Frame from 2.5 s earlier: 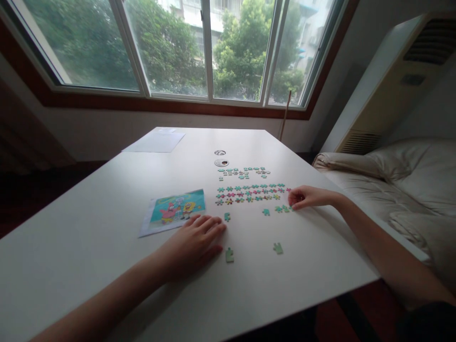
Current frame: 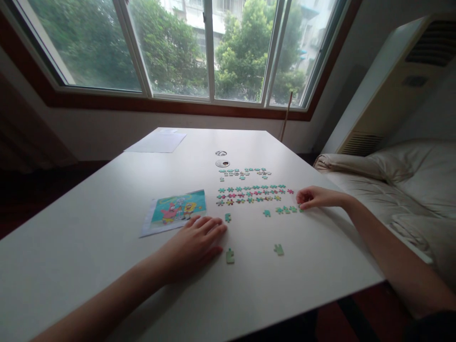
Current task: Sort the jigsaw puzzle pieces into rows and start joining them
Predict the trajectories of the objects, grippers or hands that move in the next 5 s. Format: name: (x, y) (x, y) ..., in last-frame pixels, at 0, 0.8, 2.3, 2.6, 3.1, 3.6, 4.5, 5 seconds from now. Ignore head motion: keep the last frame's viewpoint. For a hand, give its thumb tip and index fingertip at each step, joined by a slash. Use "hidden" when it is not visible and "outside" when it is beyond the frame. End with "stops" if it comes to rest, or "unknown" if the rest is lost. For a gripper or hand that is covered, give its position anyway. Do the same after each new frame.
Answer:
teal jigsaw piece: (242, 178) (242, 178) (243, 177) (244, 178) (248, 183) (262, 196) (285, 221) (285, 221)
right hand: (302, 209)/(301, 207) (305, 214)/(301, 208) (244, 182)/(243, 180) (246, 183)/(245, 180) (248, 185)/(249, 181) (265, 198)/(263, 196) (289, 223)/(287, 219) (275, 185)/(274, 184)

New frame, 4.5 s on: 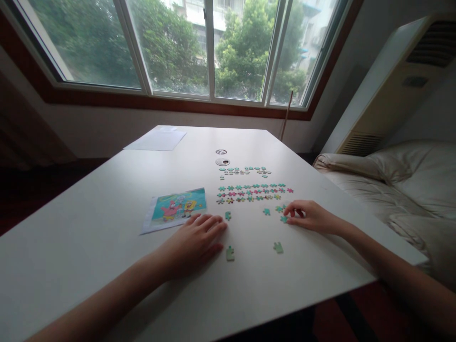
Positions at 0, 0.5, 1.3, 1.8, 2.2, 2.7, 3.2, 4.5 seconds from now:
green jigsaw piece: (264, 176) (264, 176) (266, 178) (279, 191) (293, 219) stops
right hand: (289, 221)/(286, 218) (275, 184)/(273, 183) (267, 181)/(267, 178) (280, 194)/(282, 190) (297, 221)/(298, 218) (300, 224)/(297, 218) (298, 215)/(295, 211) (223, 184)/(221, 179)

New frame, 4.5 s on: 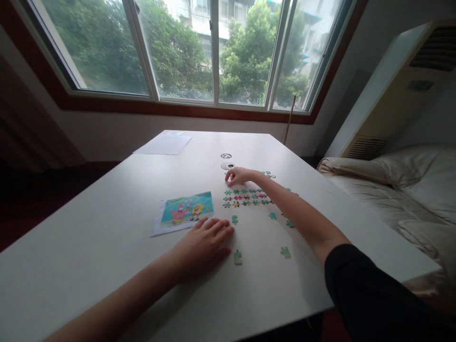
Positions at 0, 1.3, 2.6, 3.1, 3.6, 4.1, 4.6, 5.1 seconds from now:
green jigsaw piece: (228, 183) (307, 221) stops
green jigsaw piece: (285, 213) (285, 213) (285, 213) (285, 213) (285, 213) (286, 212) (257, 220) (243, 224)
right hand: (229, 187)/(226, 182) (310, 214)/(311, 212) (309, 205)/(309, 205) (308, 210)/(305, 208) (304, 204)/(302, 204) (290, 216)/(285, 211) (259, 222)/(256, 217) (246, 223)/(242, 222)

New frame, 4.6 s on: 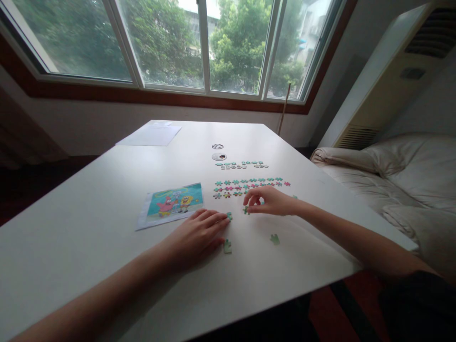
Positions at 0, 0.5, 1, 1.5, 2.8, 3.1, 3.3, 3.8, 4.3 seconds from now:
green jigsaw piece: (247, 210) (232, 214) stops
right hand: (249, 212)/(246, 207) (235, 214)/(232, 213) (241, 207)/(238, 205) (291, 188)/(288, 187) (299, 202)/(294, 197) (297, 200)/(300, 199) (296, 197)/(305, 200) (298, 199)/(304, 202) (288, 202)/(282, 200)

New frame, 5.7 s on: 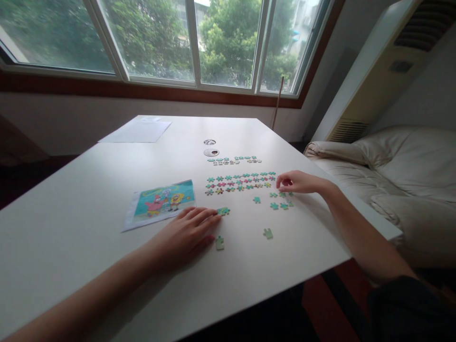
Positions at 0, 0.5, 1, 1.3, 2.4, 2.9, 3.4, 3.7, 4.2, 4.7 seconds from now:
green jigsaw piece: (274, 195) (273, 195) (273, 196) (273, 197) (235, 211) (233, 212) stops
right hand: (280, 191)/(278, 191) (275, 197)/(275, 196) (281, 189)/(280, 189) (276, 201)/(273, 194) (238, 209)/(238, 207) (238, 211)/(236, 210) (247, 198)/(243, 197) (281, 183)/(279, 184) (287, 193)/(285, 191) (284, 198)/(281, 194)

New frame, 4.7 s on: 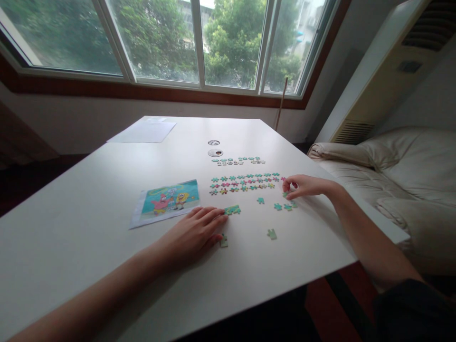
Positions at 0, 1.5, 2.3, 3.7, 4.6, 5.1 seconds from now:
green jigsaw piece: (294, 204) (294, 204) hidden (271, 194) (250, 204) (248, 208)
green jigsaw piece: (286, 195) (244, 210) stops
right hand: (288, 199)/(286, 195) (247, 211)/(244, 209) (260, 200)/(255, 201) (274, 198)/(271, 197) (252, 203)/(250, 201) (250, 204)/(249, 203)

